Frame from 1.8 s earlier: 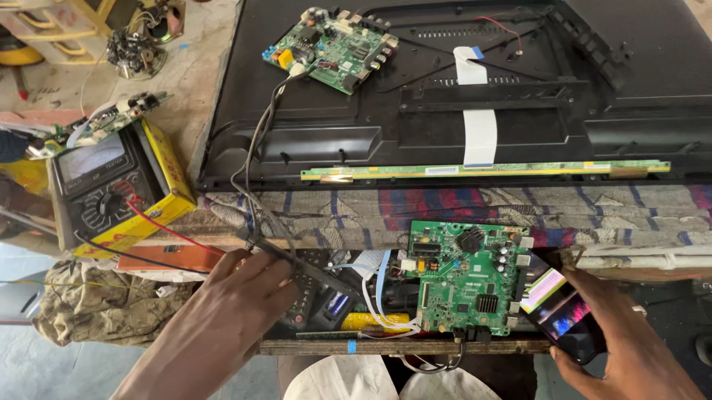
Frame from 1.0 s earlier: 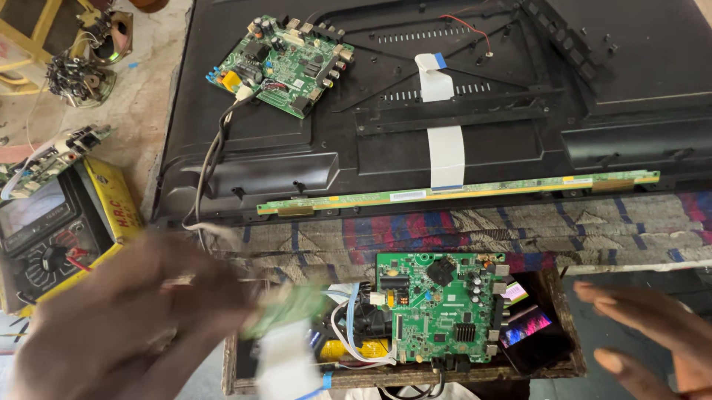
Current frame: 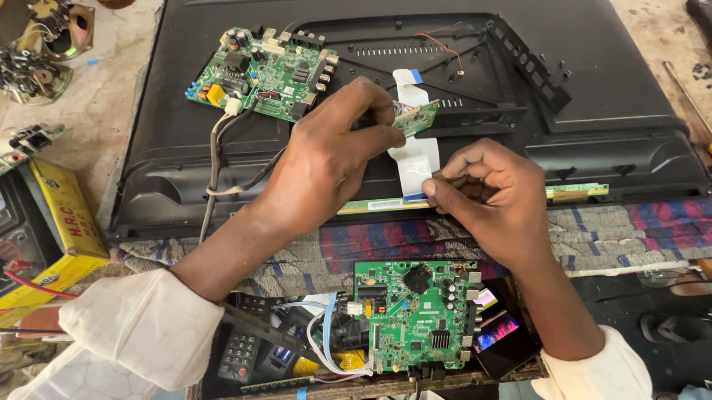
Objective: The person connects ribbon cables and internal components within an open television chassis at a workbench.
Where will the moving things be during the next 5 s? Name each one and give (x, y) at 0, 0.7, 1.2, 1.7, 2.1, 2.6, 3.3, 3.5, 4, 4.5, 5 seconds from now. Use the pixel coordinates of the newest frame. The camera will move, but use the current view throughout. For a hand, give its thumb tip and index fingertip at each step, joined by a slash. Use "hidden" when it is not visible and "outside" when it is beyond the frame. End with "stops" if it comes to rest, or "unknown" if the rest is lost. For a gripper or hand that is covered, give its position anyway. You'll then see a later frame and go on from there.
small green circuit board with short ribbon cable: (415, 119) (383, 169) (387, 206) (385, 239) (386, 231) hidden hidden hidden hidden hidden hidden
long white ribbon cable with blue ends: (413, 98) (413, 98) (413, 98) (413, 98) (413, 98) (413, 98) (413, 98) (413, 98) (413, 98) (413, 98) (423, 144)
left hand: (370, 150)/(397, 136) (400, 221)/(382, 169) (401, 223)/(408, 185) (408, 254)/(415, 231) (409, 240)/(411, 222) (374, 166)/(383, 167) (369, 190)/(394, 175) (376, 181)/(397, 166) (387, 209)/(392, 201) (383, 211)/(390, 205) (393, 215)/(394, 204)
right hand: (429, 183)/(444, 177) (437, 189)/(455, 180) (436, 201)/(442, 172) (432, 244)/(433, 223) (428, 241)/(430, 226) (477, 200)/(480, 183) (431, 220)/(429, 206) (449, 223)/(434, 206) (446, 221)/(433, 195) (445, 221)/(433, 199) (449, 226)/(428, 199)

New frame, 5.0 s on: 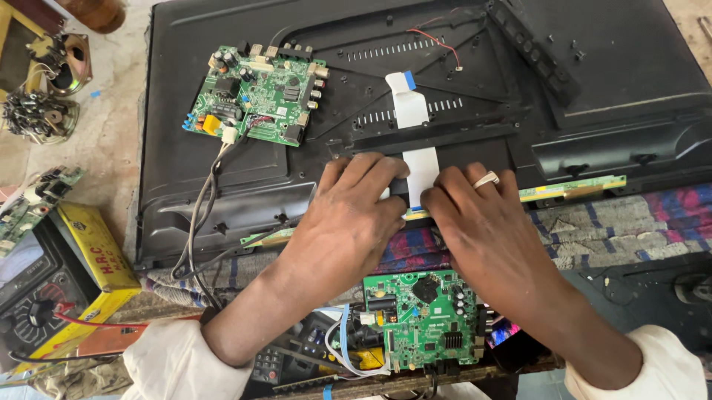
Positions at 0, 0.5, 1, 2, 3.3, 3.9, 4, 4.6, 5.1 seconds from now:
long white ribbon cable with blue ends: (418, 156) (423, 164) (426, 117) (434, 189) (453, 173) (469, 167) (469, 167) (450, 158) (442, 164)
left hand: (396, 227)/(396, 216) (389, 214)/(407, 196) (418, 206)/(447, 198) (421, 174)/(450, 177) (390, 227)/(413, 181) (381, 211)/(397, 175) (383, 188)/(396, 143) (401, 99)/(410, 94) (414, 103)/(401, 105)
right hand: (457, 227)/(433, 202) (466, 204)/(433, 177) (516, 189)/(514, 169) (473, 211)/(471, 190) (483, 206)/(493, 193) (549, 163)/(574, 151) (508, 179)/(541, 152) (477, 207)/(473, 184) (457, 235)/(458, 213)

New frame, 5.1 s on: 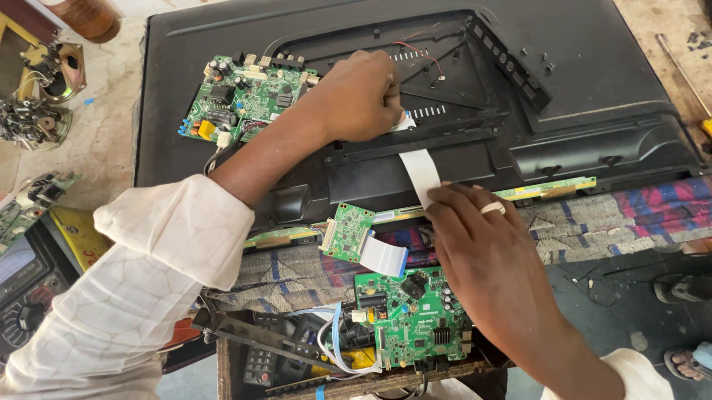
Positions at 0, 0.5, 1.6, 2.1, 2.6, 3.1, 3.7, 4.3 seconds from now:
long white ribbon cable with blue ends: (419, 168) (460, 228) hidden hidden hidden hidden hidden hidden
left hand: (392, 112)/(379, 114) (398, 119)/(374, 117) (299, 390)/(304, 361) outside outside outside outside outside
right hand: (435, 233)/(435, 212) (509, 267)/(512, 243) (620, 184)/(613, 173) (570, 316)/(563, 306) (498, 341)/(492, 333) (452, 348)/(446, 342) (456, 393)/(450, 387) outside

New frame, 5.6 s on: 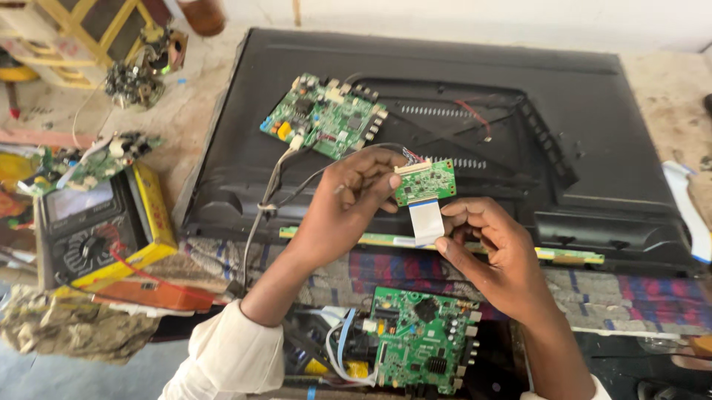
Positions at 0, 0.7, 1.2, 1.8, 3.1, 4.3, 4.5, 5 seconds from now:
small green circuit board with short ribbon cable: (425, 181) (439, 236) (416, 233) (409, 225) (421, 231) (427, 202) (428, 195) (435, 204)
left hand: (398, 178)/(407, 164) (401, 250)/(412, 240) (380, 233)/(387, 226) (389, 244)/(386, 218) (410, 257)/(386, 226) (430, 224)/(434, 161) (440, 222)/(441, 155) (447, 239)/(457, 199)
right hand: (438, 244)/(441, 216) (463, 228)/(478, 222) (443, 223)/(445, 228) (441, 227)/(436, 224) (454, 221)/(453, 221) (450, 224)/(473, 204) (450, 228)/(467, 205) (454, 243)/(466, 220)

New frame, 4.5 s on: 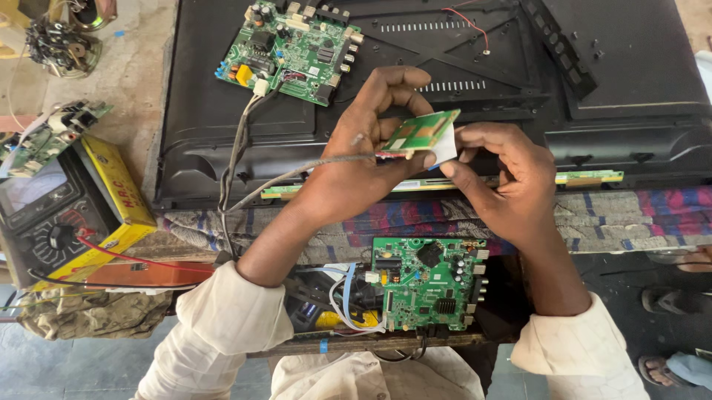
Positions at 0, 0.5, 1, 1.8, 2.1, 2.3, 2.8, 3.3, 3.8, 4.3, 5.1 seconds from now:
small green circuit board with short ribbon cable: (419, 132) (431, 141) (444, 163) (433, 155) (434, 151) (434, 153) (427, 138) (427, 134) (444, 161) (434, 145) (435, 250)
left hand: (432, 161)/(426, 77) (442, 179)/(450, 130) (443, 177)/(461, 146) (436, 170)/(438, 135) (424, 170)/(439, 131) (432, 167)/(449, 126) (426, 167)/(457, 113) (433, 169)/(459, 131) (429, 184)/(452, 144) (444, 177)/(453, 136) (424, 264)/(445, 212)
right hand: (446, 167)/(464, 137) (451, 183)/(464, 154) (456, 177)/(466, 156) (445, 177)/(459, 157) (447, 176)/(457, 159) (447, 177)/(460, 157) (445, 183)/(467, 153) (449, 186)/(468, 154) (452, 180)/(468, 157) (452, 187)/(457, 169) (465, 204)/(459, 176)

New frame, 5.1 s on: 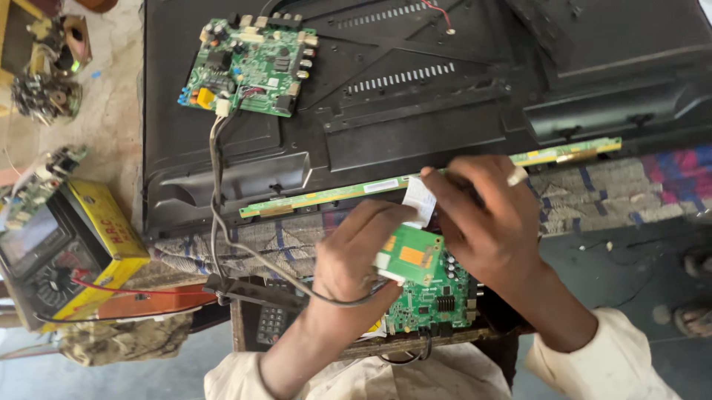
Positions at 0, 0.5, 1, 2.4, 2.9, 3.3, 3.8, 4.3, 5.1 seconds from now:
small green circuit board with short ribbon cable: (409, 254) (397, 266) (388, 256) (404, 232) (356, 168) (357, 150) (383, 193) (377, 200) (338, 131)
left hand: (401, 269)/(412, 215) (393, 286)/(369, 212) (380, 315)/(364, 232) (382, 272)/(376, 249) (373, 171)/(361, 168) (396, 190)/(386, 136) (410, 253)/(394, 173) (407, 212)/(409, 170) (405, 174)/(405, 173)
right hand: (441, 200)/(426, 174) (419, 214)/(407, 193) (405, 197)/(407, 196) (396, 210)/(398, 197) (404, 207)/(407, 194) (425, 201)/(428, 178) (437, 219)/(427, 184) (428, 204)/(435, 174) (455, 182)/(461, 158)

